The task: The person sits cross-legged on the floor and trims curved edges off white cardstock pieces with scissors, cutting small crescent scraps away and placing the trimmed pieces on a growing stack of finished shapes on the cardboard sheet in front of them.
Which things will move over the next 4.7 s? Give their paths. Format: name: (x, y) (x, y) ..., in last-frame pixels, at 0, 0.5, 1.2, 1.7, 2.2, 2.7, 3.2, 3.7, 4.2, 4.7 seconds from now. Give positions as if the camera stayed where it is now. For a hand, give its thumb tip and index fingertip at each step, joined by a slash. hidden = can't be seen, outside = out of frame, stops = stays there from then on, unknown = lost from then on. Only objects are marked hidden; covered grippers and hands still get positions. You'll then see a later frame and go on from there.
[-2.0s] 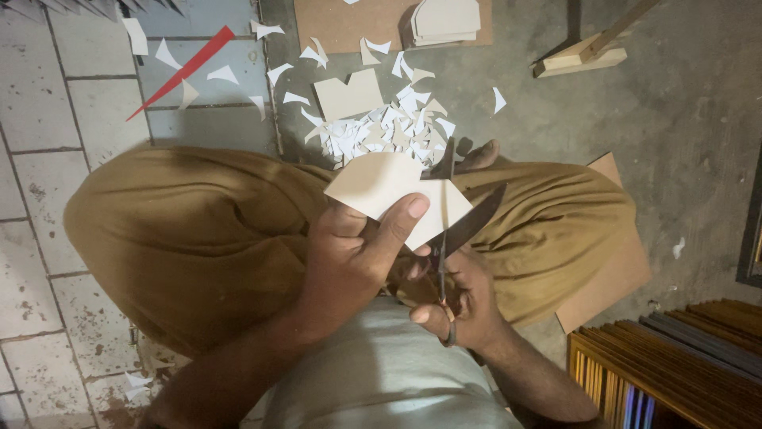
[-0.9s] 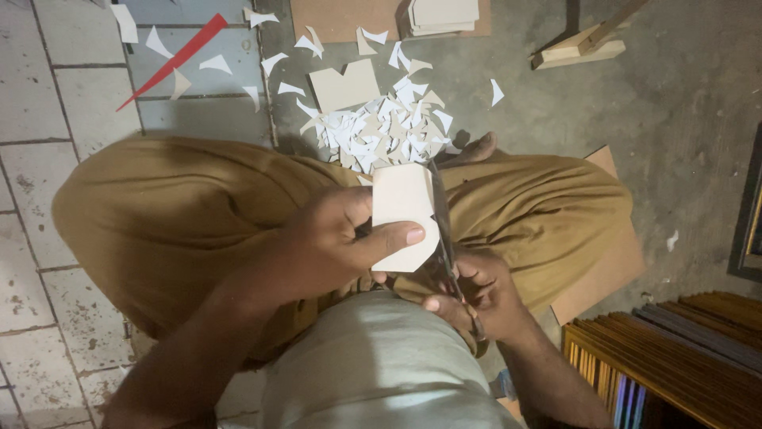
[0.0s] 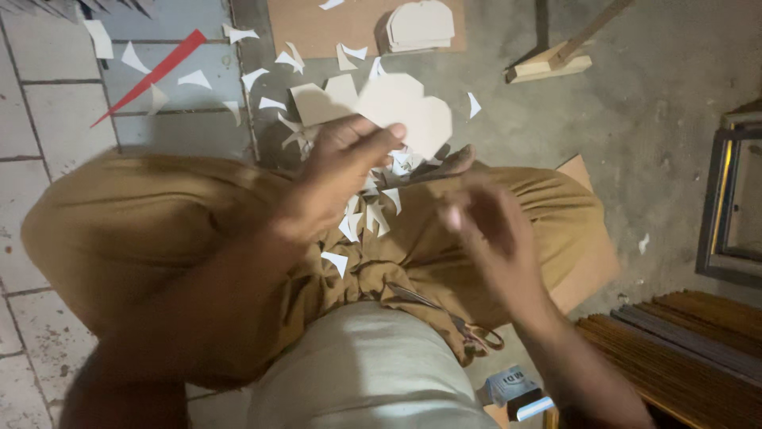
notched white cardstock piece: (404, 114) (423, 20) stops
notched white cardstock piece: (325, 100) (325, 100) (325, 100) (325, 100) (318, 96) (318, 96) (348, 154) (389, 217) (393, 230) (364, 186)
left hand: (393, 131)/(404, 126) (305, 87)/(290, 76) (309, 110)/(280, 93) (310, 107)/(284, 89) (313, 109)/(273, 90) (312, 106)/(285, 83) (350, 149)/(352, 115) (406, 201)/(400, 156) (417, 182)/(426, 168) (380, 146)/(389, 136)
right hand: (455, 224)/(462, 189) (440, 19)/outside (337, 115)/(354, 97) (348, 122)/(355, 106) (348, 121)/(358, 89) (346, 97)/(355, 87) (384, 178)/(380, 114) (417, 213)/(426, 182) (430, 252)/(457, 215) (468, 352)/(468, 333)

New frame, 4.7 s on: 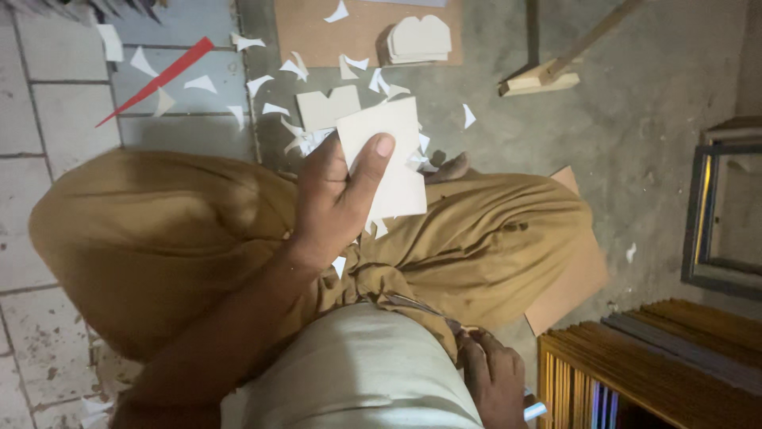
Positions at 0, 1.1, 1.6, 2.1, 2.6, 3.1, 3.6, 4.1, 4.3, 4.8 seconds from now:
large metal scissors: (438, 316) (435, 254) (431, 267) (435, 280) (452, 258) (454, 243) (434, 253) (440, 264) (445, 267) (439, 281)
notched white cardstock piece: (385, 161) (412, 246) (395, 265) (391, 298) (394, 257) (388, 230) (396, 205) (397, 213) (403, 223) (397, 244)
left hand: (385, 145)/(392, 137) (418, 231)/(416, 210) (410, 250)/(412, 245) (413, 281)/(412, 272) (406, 244)/(413, 247) (403, 242)/(411, 228) (418, 213)/(422, 211) (425, 225)/(430, 210) (426, 236)/(432, 225) (415, 256)/(421, 252)
right hand: (464, 356)/(464, 337) (399, 324)/(388, 282) (414, 319)/(409, 291) (430, 331)/(427, 300) (425, 307)/(418, 292) (433, 291)/(422, 267) (407, 321)/(407, 266) (409, 301)/(411, 275) (421, 311)/(414, 278) (416, 324)/(416, 306)

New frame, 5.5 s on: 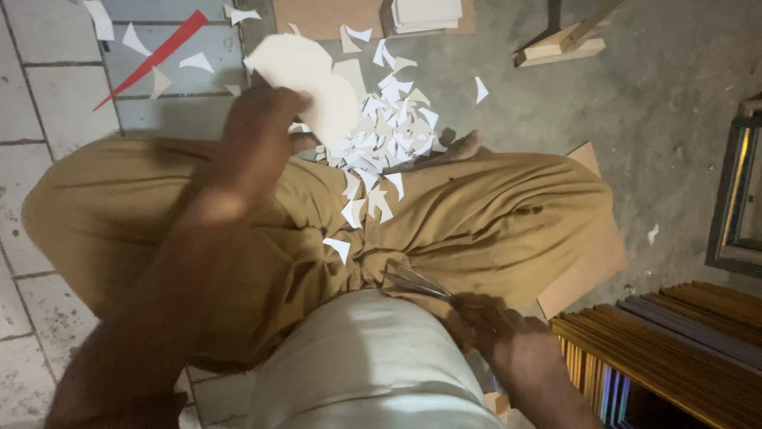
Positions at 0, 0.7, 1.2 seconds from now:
large metal scissors: (450, 298) (438, 288) (438, 288)
notched white cardstock piece: (307, 87) outside (429, 6)
left hand: (299, 91)/(314, 86) (329, 50)/(318, 39) (314, 82)/(291, 58)
right hand: (483, 335)/(468, 305) outside (351, 92)/(364, 84)

